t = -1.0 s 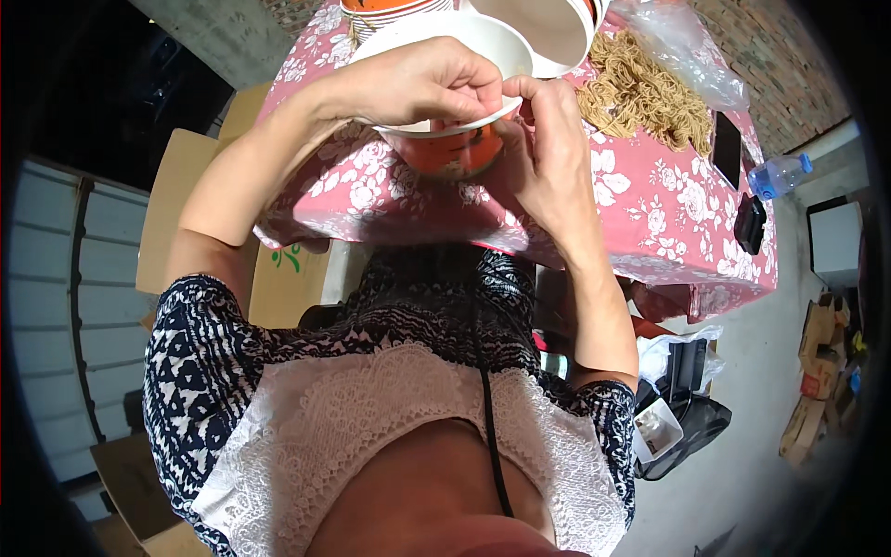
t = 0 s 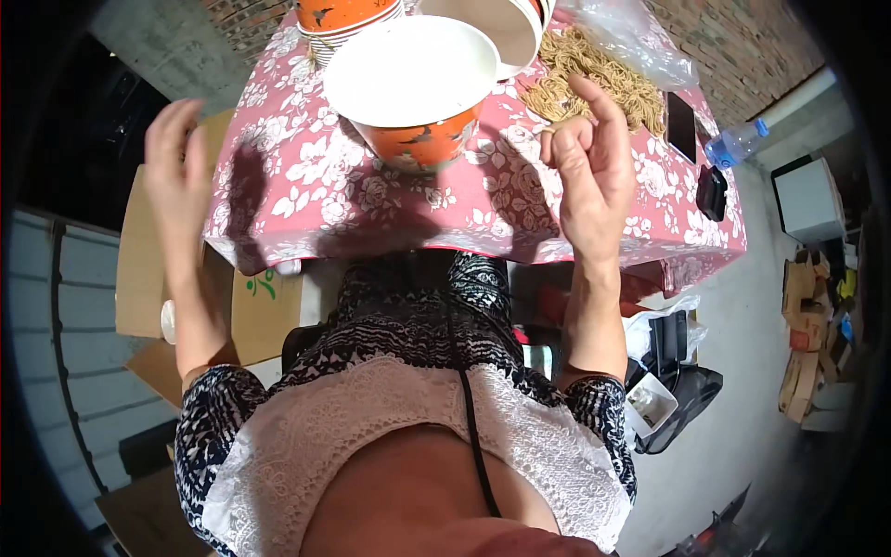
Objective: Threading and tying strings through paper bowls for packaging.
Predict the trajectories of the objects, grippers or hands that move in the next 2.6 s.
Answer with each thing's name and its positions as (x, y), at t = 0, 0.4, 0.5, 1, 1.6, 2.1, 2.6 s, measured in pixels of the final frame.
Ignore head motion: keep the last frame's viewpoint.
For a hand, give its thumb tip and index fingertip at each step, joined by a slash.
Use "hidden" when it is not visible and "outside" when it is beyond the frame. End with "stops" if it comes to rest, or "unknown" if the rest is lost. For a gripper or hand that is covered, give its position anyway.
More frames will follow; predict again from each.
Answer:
piece of tan twine: (551, 124) (497, 177) (492, 173) (454, 161) (454, 144) (452, 134) (451, 130)
left hand: (199, 135)/(200, 104) (485, 149)/(456, 211) (484, 149)/(461, 200) (402, 109)/(401, 104) (394, 123)/(382, 126) (419, 105)/(435, 95) (438, 129)/(437, 129)
right hand: (561, 130)/(573, 82) (514, 177)/(526, 123) (503, 181)/(507, 142) (461, 177)/(470, 168) (462, 162)/(465, 167) (462, 151)/(468, 161) (454, 139)/(462, 145)

